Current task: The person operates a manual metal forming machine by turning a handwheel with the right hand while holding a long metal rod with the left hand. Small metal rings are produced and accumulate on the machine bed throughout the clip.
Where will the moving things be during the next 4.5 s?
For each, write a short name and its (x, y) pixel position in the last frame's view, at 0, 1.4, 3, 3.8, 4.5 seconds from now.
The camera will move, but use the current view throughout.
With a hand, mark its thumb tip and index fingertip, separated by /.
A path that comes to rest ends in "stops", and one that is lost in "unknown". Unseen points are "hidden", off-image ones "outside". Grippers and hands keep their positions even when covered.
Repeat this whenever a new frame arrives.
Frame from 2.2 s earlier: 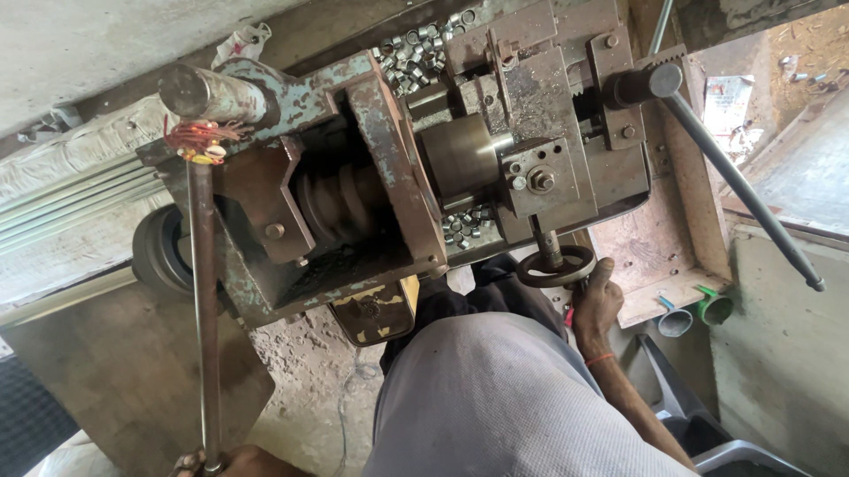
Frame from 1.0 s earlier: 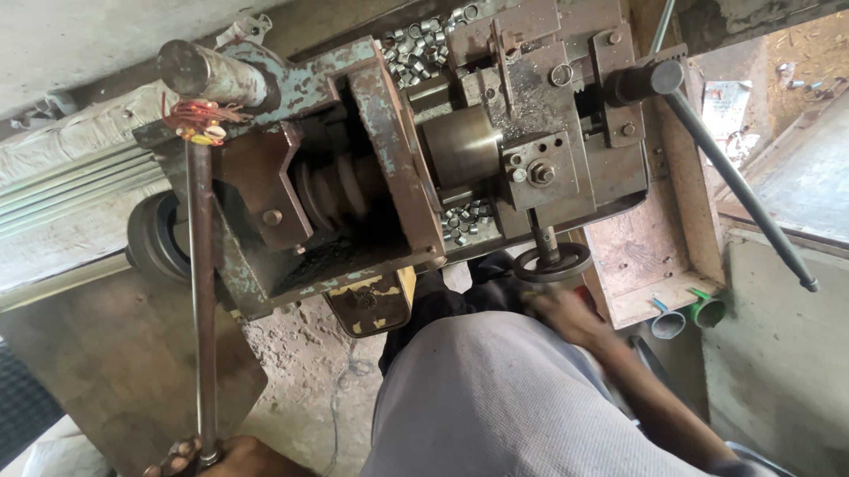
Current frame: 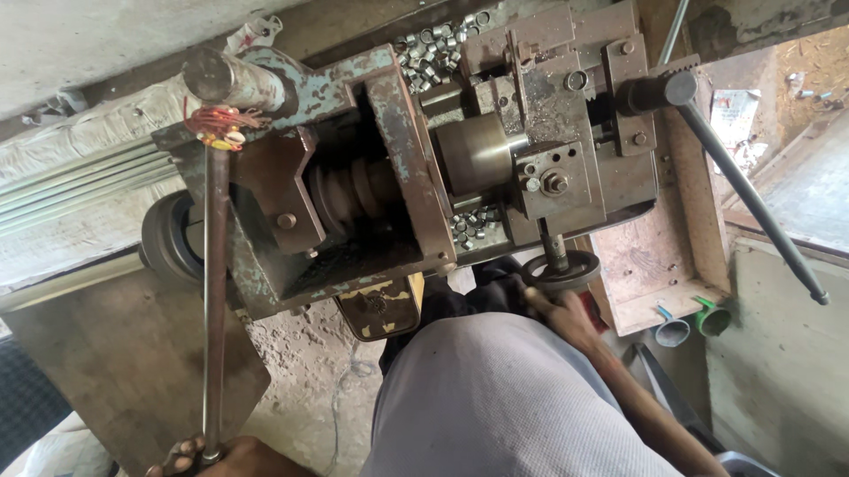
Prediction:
right hand: (531, 285)/(531, 292) (548, 290)/(540, 285) (609, 259)/(585, 292) (547, 271)/(541, 258) (542, 279)/(536, 292)

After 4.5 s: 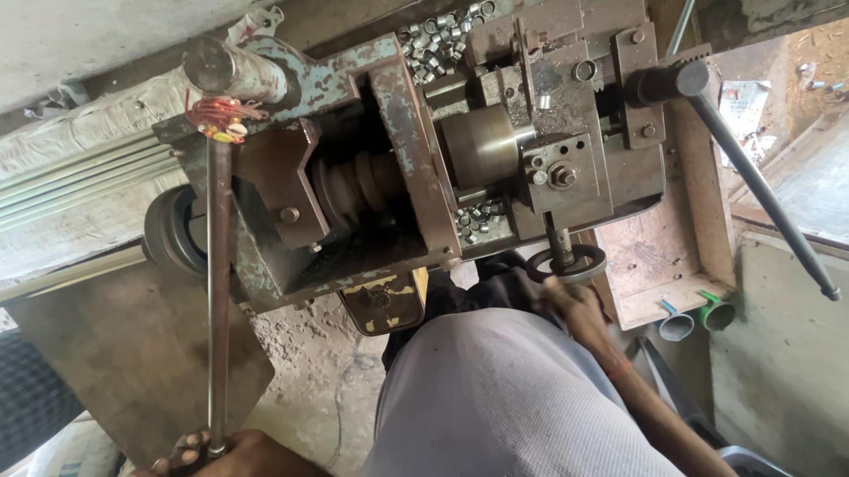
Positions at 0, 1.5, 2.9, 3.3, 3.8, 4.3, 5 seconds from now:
right hand: (548, 278)/(542, 292) (553, 274)/(538, 268) (587, 270)/(572, 295) (582, 281)/(575, 277) (552, 283)/(543, 270) (549, 281)/(546, 288) (621, 252)/(596, 287)

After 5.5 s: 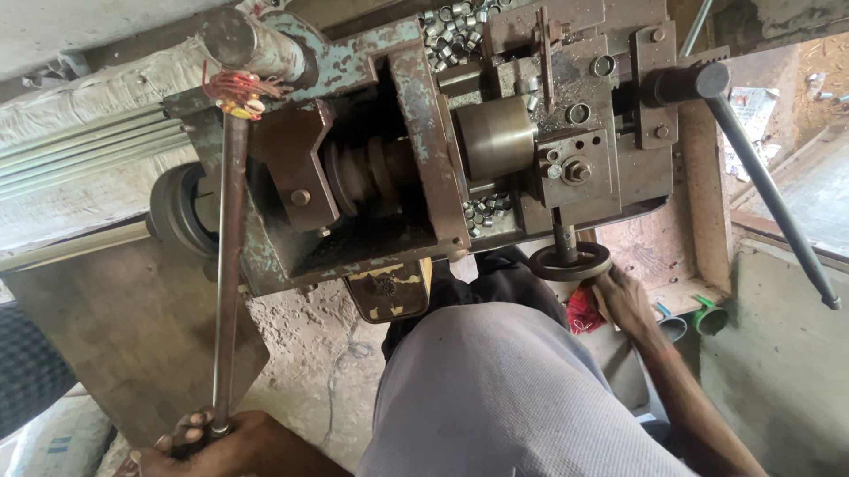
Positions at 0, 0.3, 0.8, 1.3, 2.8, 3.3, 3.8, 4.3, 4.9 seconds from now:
long steel lever rod: (228, 276) (237, 281) (219, 280) (220, 274) (214, 271) (212, 275) (213, 271) (212, 270) (221, 268)
left hand: (186, 430)/(148, 442) (203, 432)/(166, 453) (147, 457)/(137, 460) (132, 457)/(159, 445) (127, 461)/(157, 449) (122, 460)/(154, 451) (126, 463)/(156, 450) (127, 460)/(158, 448) (162, 444)/(157, 449)
right hand: (582, 274)/(575, 264) (550, 268)/(543, 260) (571, 272)/(562, 259) (622, 251)/(587, 255) (546, 279)/(537, 274) (571, 265)/(555, 278) (625, 241)/(593, 278) (549, 263)/(550, 258) (555, 265)/(550, 254)

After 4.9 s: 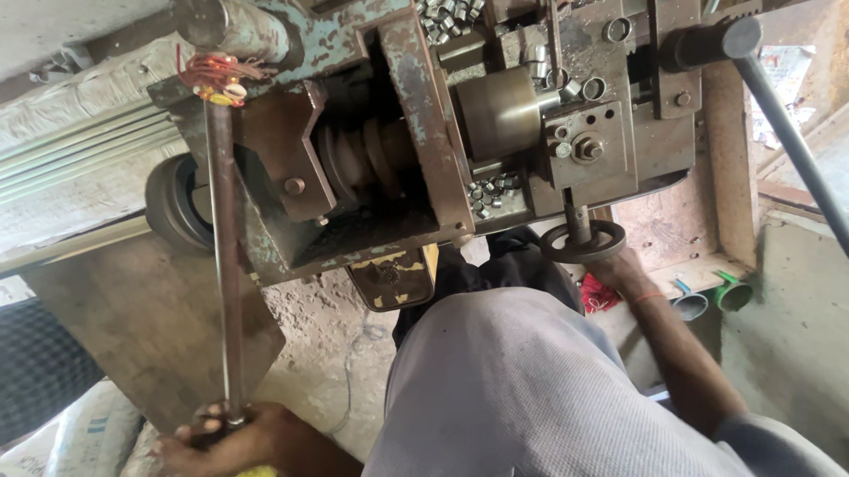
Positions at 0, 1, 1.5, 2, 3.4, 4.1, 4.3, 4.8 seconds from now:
left hand: (177, 437)/(173, 442) (146, 451)/(173, 438) (149, 451)/(179, 439) (204, 436)/(177, 437) (149, 453)/(176, 440) (180, 442)/(177, 441) (190, 430)/(174, 443) (143, 451)/(174, 441)
right hand: (569, 253)/(564, 242) (641, 226)/(601, 251) (544, 258)/(546, 255) (570, 257)/(553, 250) (634, 236)/(607, 274) (557, 263)/(543, 258) (566, 247)/(551, 240) (559, 257)/(558, 256)

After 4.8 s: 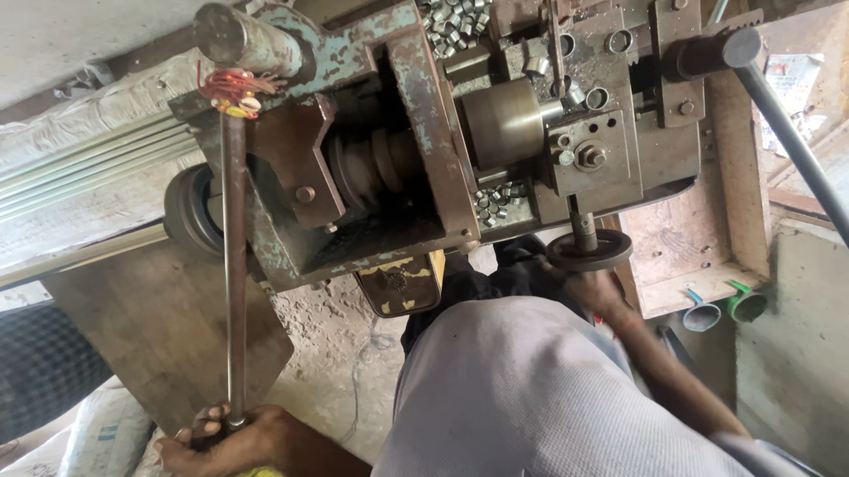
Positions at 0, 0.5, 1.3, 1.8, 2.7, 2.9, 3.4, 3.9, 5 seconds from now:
left hand: (158, 447)/(188, 438) (163, 445)/(190, 436) (167, 442)/(197, 436) (170, 446)/(197, 438) (166, 446)/(196, 437) (164, 447)/(196, 439) (166, 447)/(190, 437) (185, 446)/(205, 434) (163, 447)/(190, 434)
right hand: (569, 261)/(568, 261) (651, 234)/(616, 271) (608, 260)/(601, 256) (567, 261)/(568, 255) (655, 236)/(615, 267) (659, 233)/(621, 269) (567, 253)/(572, 253) (576, 259)/(570, 238) (650, 236)/(615, 264)

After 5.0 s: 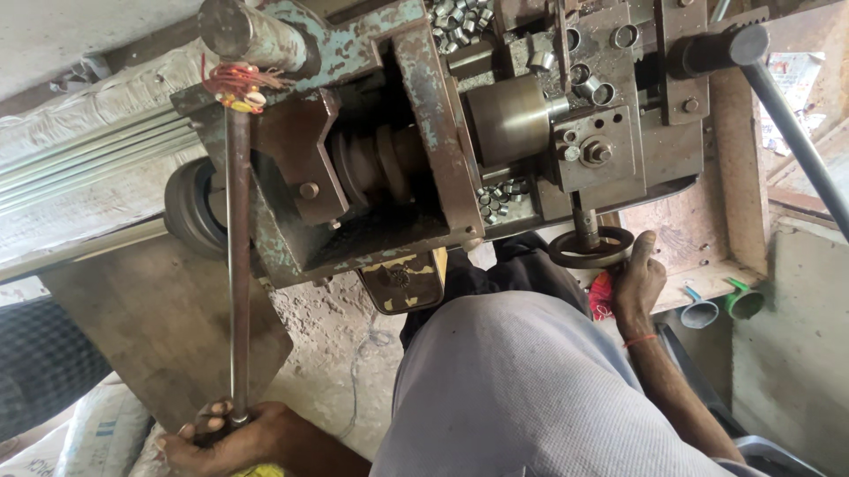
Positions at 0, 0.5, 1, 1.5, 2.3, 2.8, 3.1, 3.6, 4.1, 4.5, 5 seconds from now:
left hand: (161, 445)/(188, 432) (163, 447)/(192, 435) (175, 446)/(201, 434) (163, 450)/(194, 436) (163, 448)/(192, 434) (159, 445)/(190, 435) (186, 440)/(180, 440) (156, 446)/(183, 437) stops
right hand: (649, 234)/(613, 262) (556, 263)/(560, 269) (572, 270)/(562, 267) (596, 264)/(588, 257) (656, 234)/(624, 276) (570, 253)/(570, 255) (569, 282)/(561, 265) (578, 274)/(570, 261) (636, 246)/(600, 268) (653, 235)/(620, 275) (584, 258)/(579, 255)

